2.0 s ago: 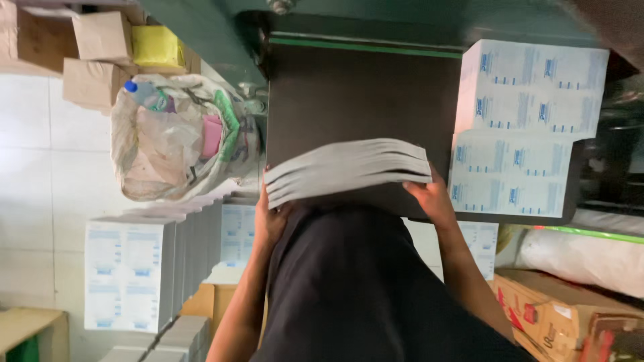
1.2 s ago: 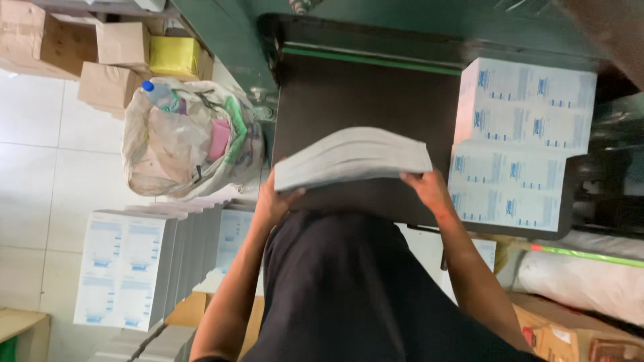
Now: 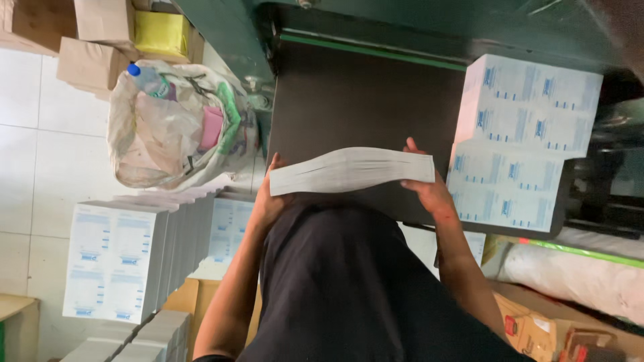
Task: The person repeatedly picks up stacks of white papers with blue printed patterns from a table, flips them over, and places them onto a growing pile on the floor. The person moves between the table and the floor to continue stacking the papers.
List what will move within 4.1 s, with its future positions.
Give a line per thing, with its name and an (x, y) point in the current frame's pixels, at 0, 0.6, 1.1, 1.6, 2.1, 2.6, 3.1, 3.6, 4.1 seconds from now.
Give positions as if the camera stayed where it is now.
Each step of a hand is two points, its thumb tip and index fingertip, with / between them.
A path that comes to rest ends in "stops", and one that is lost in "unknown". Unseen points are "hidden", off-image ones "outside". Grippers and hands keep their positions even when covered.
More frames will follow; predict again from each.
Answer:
stack of white sheets with blue print: (351, 169) (350, 171) (323, 161) (332, 159) (339, 184) (340, 197) (350, 198) (367, 170) (358, 190)
left hand: (296, 198)/(283, 157) (292, 196)/(280, 159) (286, 178)/(273, 134) (315, 169)/(310, 175) (328, 197)/(300, 165) (334, 191)/(307, 168) (338, 197)/(323, 183) (337, 239)/(298, 201) (333, 233)/(306, 195)
right hand: (399, 192)/(409, 152) (410, 174)/(437, 125) (363, 188)/(361, 150) (347, 171)/(358, 174) (345, 183)/(359, 176) (355, 186)/(368, 177) (357, 195)/(365, 207) (399, 225)/(409, 195) (394, 214)/(407, 186)

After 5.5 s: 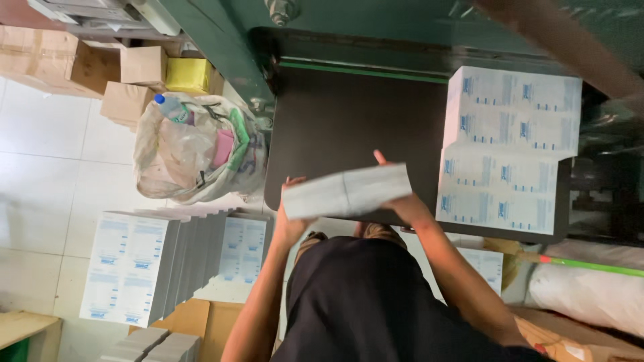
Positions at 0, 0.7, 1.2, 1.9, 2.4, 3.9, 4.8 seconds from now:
stack of white sheets with blue print: (346, 192) (353, 180) (352, 184) (347, 169) (348, 170) (353, 173) (357, 192)
left hand: (323, 220)/(301, 183) (329, 220)/(304, 179) (323, 216)/(284, 181) (317, 207)/(302, 181) (320, 201)/(292, 163) (332, 206)/(289, 170) (331, 219)/(290, 184)
right hand: (379, 191)/(371, 169) (385, 202)/(391, 188) (386, 201)/(393, 208) (384, 194)/(395, 199) (370, 190)/(373, 156) (386, 194)/(391, 181) (392, 203)/(411, 166)

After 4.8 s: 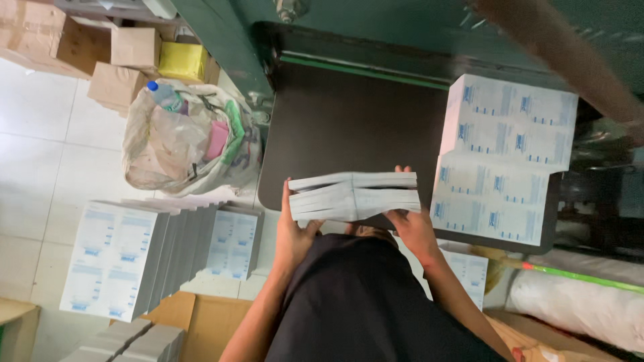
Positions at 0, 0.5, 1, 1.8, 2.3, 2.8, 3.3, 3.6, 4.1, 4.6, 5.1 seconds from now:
stack of white sheets with blue print: (353, 196) (350, 178) (352, 168) (356, 192) (343, 195) (346, 191) (357, 174) (365, 174) (363, 172) (359, 194) (434, 246)
left hand: (326, 223)/(286, 185) (314, 215)/(305, 196) (324, 200)/(295, 164) (319, 220)/(306, 182) (315, 215)/(302, 172) (304, 198)/(303, 187) (308, 200)/(296, 177) (310, 206)/(289, 166) (312, 204)/(297, 169) (308, 218)/(302, 199) (383, 246)/(378, 238)
right hand: (388, 209)/(409, 173) (389, 205)/(401, 184) (371, 188)/(384, 159) (413, 223)/(420, 164) (354, 222)/(332, 182) (387, 196)/(393, 186) (399, 195)/(412, 174) (415, 197)/(425, 166) (413, 192)/(422, 186) (415, 222)/(419, 209) (493, 270)/(491, 261)

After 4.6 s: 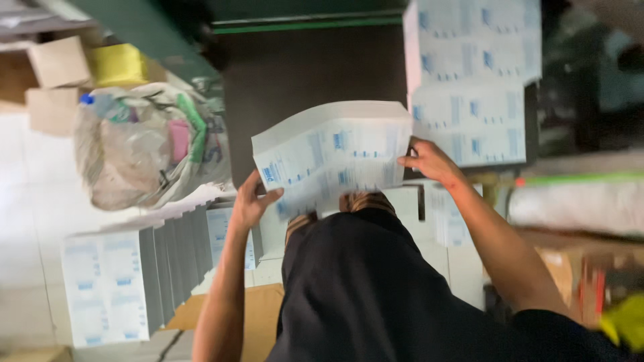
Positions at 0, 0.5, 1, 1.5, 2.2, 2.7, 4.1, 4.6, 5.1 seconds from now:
stack of white sheets with blue print: (334, 159) (424, 190) (483, 122) (473, 127) (490, 126) (484, 125) stops
stack of white sheets with blue print: (458, 216) (458, 216) (458, 216) (458, 216) (458, 216) (458, 216) (491, 226) (575, 248) outside
left hand: (287, 198)/(277, 179) (370, 205)/(364, 198) (443, 133)/(430, 136) (435, 127)/(412, 131) (448, 141)/(430, 142) (432, 213)/(434, 210) (433, 266)/(425, 263) (447, 263)/(445, 258) (407, 269)/(393, 251)
right hand: (396, 171)/(398, 158) (483, 197)/(480, 189) (536, 125)/(534, 125) (530, 125)/(528, 126) (560, 118)/(541, 132) (534, 276)/(519, 283) (491, 240)/(483, 244) (519, 257)/(525, 257) (497, 322)/(497, 297)

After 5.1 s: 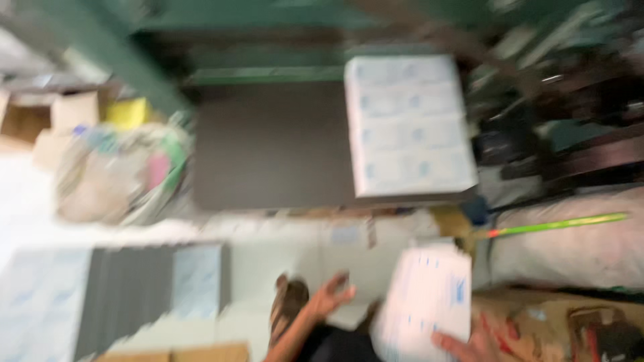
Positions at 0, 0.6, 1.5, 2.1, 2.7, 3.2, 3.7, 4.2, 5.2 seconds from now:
stack of white sheets with blue print: (425, 305) (304, 210) (285, 159) (280, 157) (284, 176) (282, 163) (271, 174) (280, 189) (283, 161)
left hand: (355, 293)/(347, 279) (249, 227)/(246, 211) (224, 171)/(217, 163) (225, 186)/(191, 157) (224, 196)/(191, 173) (228, 184)/(207, 161) (216, 154)/(217, 168) (236, 187)/(223, 186) (228, 200)/(208, 174)
right hand: (432, 340)/(437, 317) (314, 218)/(324, 206) (305, 151)/(316, 144) (304, 146)/(313, 118) (315, 161)/(315, 125) (306, 152)/(303, 119) (291, 144)/(301, 132) (291, 160)/(310, 160) (312, 161)/(321, 139)

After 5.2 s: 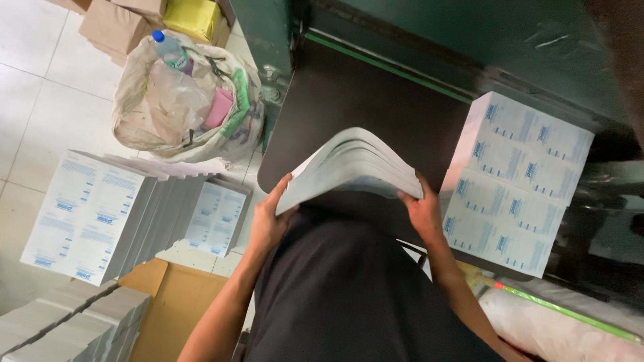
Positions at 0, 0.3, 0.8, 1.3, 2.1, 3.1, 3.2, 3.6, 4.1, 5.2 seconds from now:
stack of white sheets with blue print: (350, 165) (347, 167) (355, 170) (350, 176) (327, 164) (334, 188) (347, 190) (338, 207) (364, 157) (375, 204)
left hand: (300, 212)/(291, 179) (293, 202)/(278, 174) (297, 192)/(285, 157) (293, 201)/(287, 167) (289, 170)/(251, 129) (327, 179)/(316, 163) (326, 191)/(309, 162) (323, 191)/(306, 167) (335, 186)/(323, 154) (333, 239)/(310, 194)
right hand: (395, 199)/(412, 177) (401, 205)/(418, 183) (399, 189)/(407, 153) (394, 202)/(400, 168) (369, 199)/(375, 162) (358, 194)/(374, 175) (360, 187)/(363, 181) (356, 201)/(364, 187) (383, 194)/(390, 196) (406, 233)/(431, 201)

